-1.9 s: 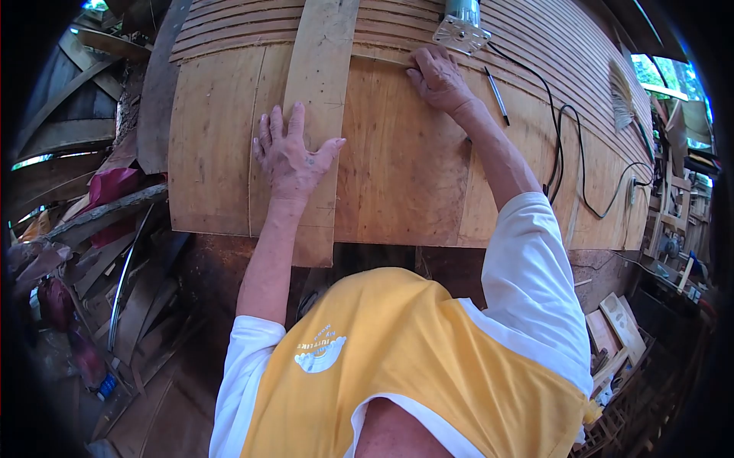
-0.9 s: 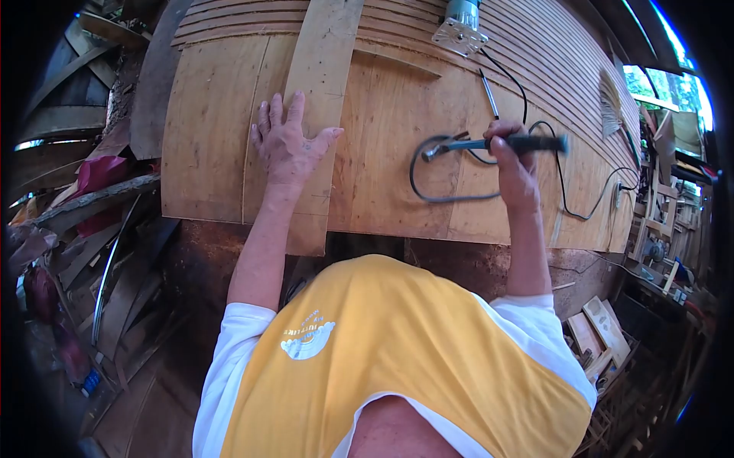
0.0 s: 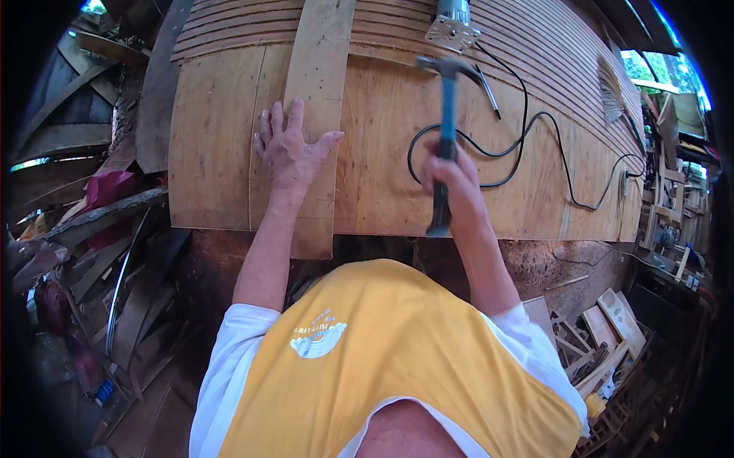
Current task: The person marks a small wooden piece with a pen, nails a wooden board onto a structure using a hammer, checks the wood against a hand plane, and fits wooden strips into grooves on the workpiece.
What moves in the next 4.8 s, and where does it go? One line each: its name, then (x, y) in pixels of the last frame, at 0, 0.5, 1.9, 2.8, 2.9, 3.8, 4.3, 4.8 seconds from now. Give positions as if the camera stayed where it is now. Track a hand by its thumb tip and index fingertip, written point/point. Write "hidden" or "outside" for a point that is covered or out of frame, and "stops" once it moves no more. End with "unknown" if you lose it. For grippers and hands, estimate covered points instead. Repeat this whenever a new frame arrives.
claw hammer with blue and black handle: (446, 140) (389, 56) (499, 179) (495, 180) (495, 179) (502, 170) stops
small thin wooden strip: (390, 62) (390, 62) (390, 62) (390, 62) (390, 62) (390, 62) (390, 62) (365, 195)
long plywood board: (317, 76) (317, 76) (317, 76) (307, 169) (306, 167) (306, 168) (314, 90) (308, 155)
left hand: (337, 136)/(295, 102) (338, 136)/(295, 102) (273, 230)/(262, 231) (290, 251)/(288, 232) (291, 251)/(289, 232) (291, 253)/(290, 233) (291, 243)/(293, 234) (292, 241)/(294, 233)
right hand: (432, 160)/(427, 151) (379, 55)/(377, 60) (483, 197)/(489, 191) (480, 192)/(487, 189) (481, 192)/(487, 188) (493, 188)/(508, 182) (399, 83)/(408, 66) (392, 191)/(392, 184)

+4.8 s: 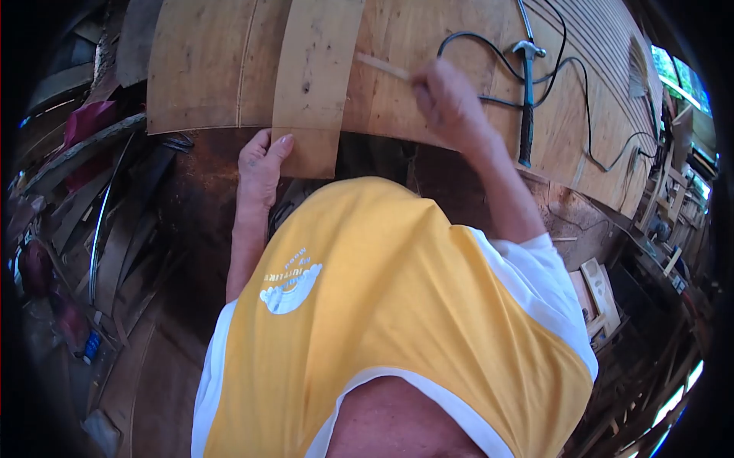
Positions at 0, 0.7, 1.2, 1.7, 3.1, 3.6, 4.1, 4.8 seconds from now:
claw hammer with blue and black handle: (529, 103) (529, 103) (529, 103) (529, 103) (529, 103) (529, 103) (530, 96) (382, 131)
small thin wooden strip: (398, 72) (386, 116) (380, 112) (394, 94) outside outside stops
long plywood board: (320, 40) (313, 54) (311, 72) (324, 18) outside outside (327, 7) (326, 30)
right hand: (420, 85)/(421, 77) (401, 121)/(405, 116) (402, 121)/(403, 115) (416, 100)/(418, 94) outside (483, 13)/(494, 4) (524, 130)/(526, 129) (383, 163)/(394, 155)

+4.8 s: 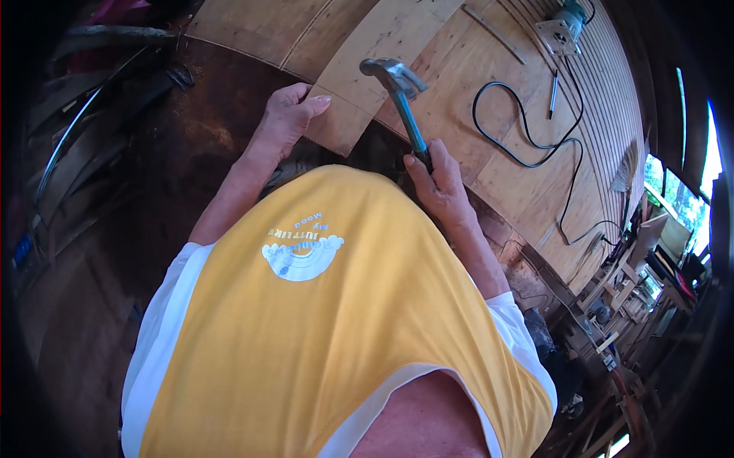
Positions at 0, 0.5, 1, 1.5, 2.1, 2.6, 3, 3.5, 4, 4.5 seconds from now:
claw hammer with blue and black handle: (414, 133) (428, 122) (420, 132) (407, 129) (442, 130) (451, 139) stops
small thin wooden strip: (494, 33) (494, 33) (494, 33) (494, 33) (494, 33) (497, 35) (497, 20) (499, 23) (497, 22) (508, 21)
long plywood board: (401, 29) (399, 23) (400, 25) (403, 26) outside stops
left hand: (327, 97)/(330, 97) (326, 99)/(331, 98) (327, 98)/(332, 96) (326, 97)/(331, 95) (317, 89)/(306, 85) (421, 18)/outside (458, 17)/outside (472, 22)/outside (469, 20)/outside (475, 5)/outside
right hand: (409, 159)/(418, 157) (422, 148)/(434, 157) (417, 154)/(433, 156) (412, 143)/(432, 151) (451, 148)/(462, 158) (515, 61)/(525, 56) (514, 41)/(520, 38) (516, 44)/(521, 36) (506, 31)/(511, 24) (452, 151)/(469, 140)

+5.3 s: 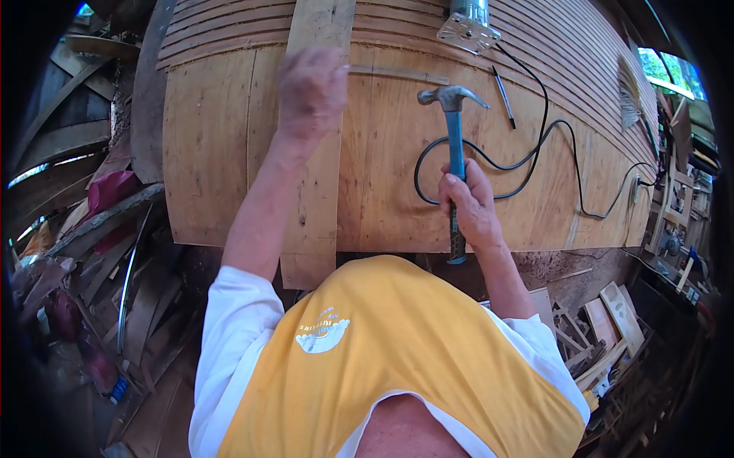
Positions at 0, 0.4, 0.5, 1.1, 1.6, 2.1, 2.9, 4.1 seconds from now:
claw hammer with blue and black handle: (456, 169) (363, 15) (347, 13) (341, 23) (459, 90) (495, 149) (486, 150) (484, 154)
small thin wooden strip: (399, 73) (399, 73) (399, 73) (399, 73) (399, 73) (408, 74) (399, 98) (417, 81)
left hand: (342, 73)/(336, 51) (322, 82)/(283, 48) (323, 81)/(283, 48) (325, 81)/(284, 48) (323, 86)/(310, 54) (387, 82)/(395, 66) (384, 62)/(391, 59) (397, 86)/(405, 79)
right hand: (447, 173)/(444, 171) (360, 27)/(370, 26) (341, 21)/(352, 18) (337, 28)/(349, 24) (453, 92)/(455, 100) (488, 149)/(489, 151) (481, 165)/(490, 157) (472, 163)/(482, 159)

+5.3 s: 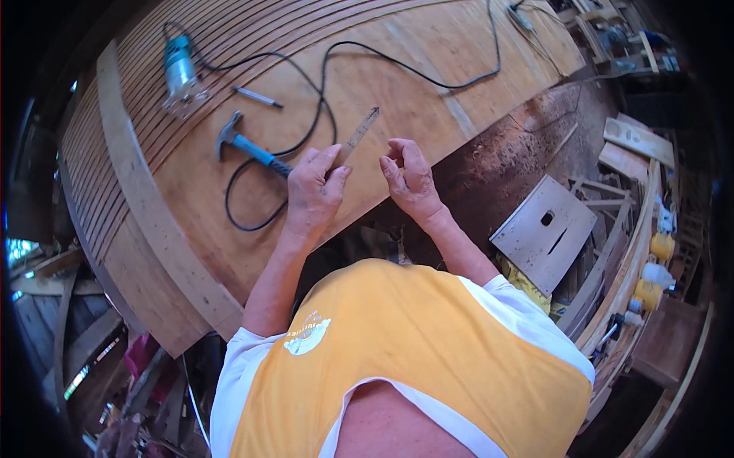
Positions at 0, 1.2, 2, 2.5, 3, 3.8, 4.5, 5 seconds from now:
small thin wooden strip: (352, 142) (493, 181) (574, 209) (592, 211) (587, 207) (548, 169) (553, 86) (515, 70)
black wooden hand plane: hidden (617, 326) (617, 326) (617, 324) (614, 327) (574, 214) (555, 125) (538, 81)
left hand: (344, 168)/(341, 145) (491, 182)/(489, 188) (577, 208)/(573, 214) (587, 211)/(593, 206) (583, 207)/(587, 202) (556, 179)/(547, 182) (552, 89)/(545, 67) (513, 74)/(507, 63)
right hand: (383, 162)/(393, 146) (598, 317)/(600, 327) (616, 328)/(612, 346) (618, 317)/(609, 333) (623, 322)/(616, 334) (578, 236)/(571, 213) (571, 144)/(542, 135) (544, 101)/(548, 93)

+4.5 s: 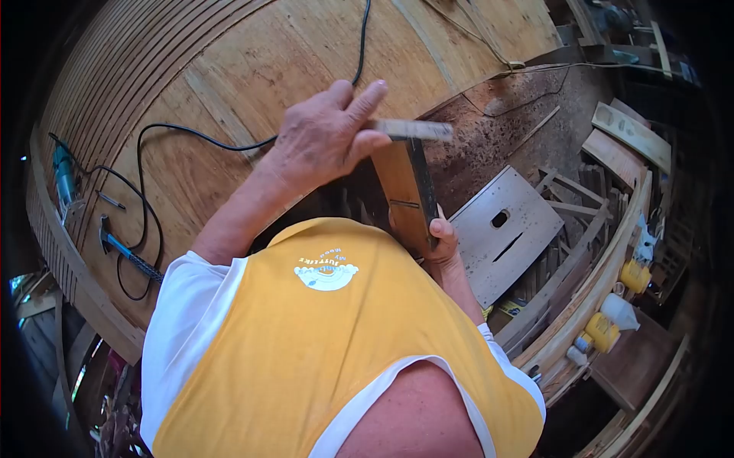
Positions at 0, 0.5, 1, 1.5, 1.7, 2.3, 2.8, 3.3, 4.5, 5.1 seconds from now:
small thin wooden strip: (396, 129) (356, 90) (378, 82) (383, 83) (384, 86) (386, 102) (393, 130) (392, 130) (392, 137) (391, 139)
black wooden hand plane: (407, 192) (431, 88) (423, 82) (423, 83) (423, 83) (423, 84) (426, 80) (424, 80) (405, 85) (399, 85)
left hand: (384, 141)/(380, 93) (347, 102)/(336, 85) (369, 98)/(358, 78) (375, 101)/(365, 82) (376, 104)/(366, 87) (385, 123)/(376, 118) (391, 129)/(400, 141) (389, 146)/(398, 154) (387, 148)/(393, 159) (387, 148)/(391, 160)
right hand: (436, 224)/(399, 195) (438, 121)/(455, 103) (427, 121)/(446, 85) (426, 117)/(441, 84) (425, 116)/(441, 84) (425, 116)/(440, 85) (425, 109)/(443, 85) (419, 109)/(440, 90) (406, 115)/(431, 96) (401, 115)/(426, 98)

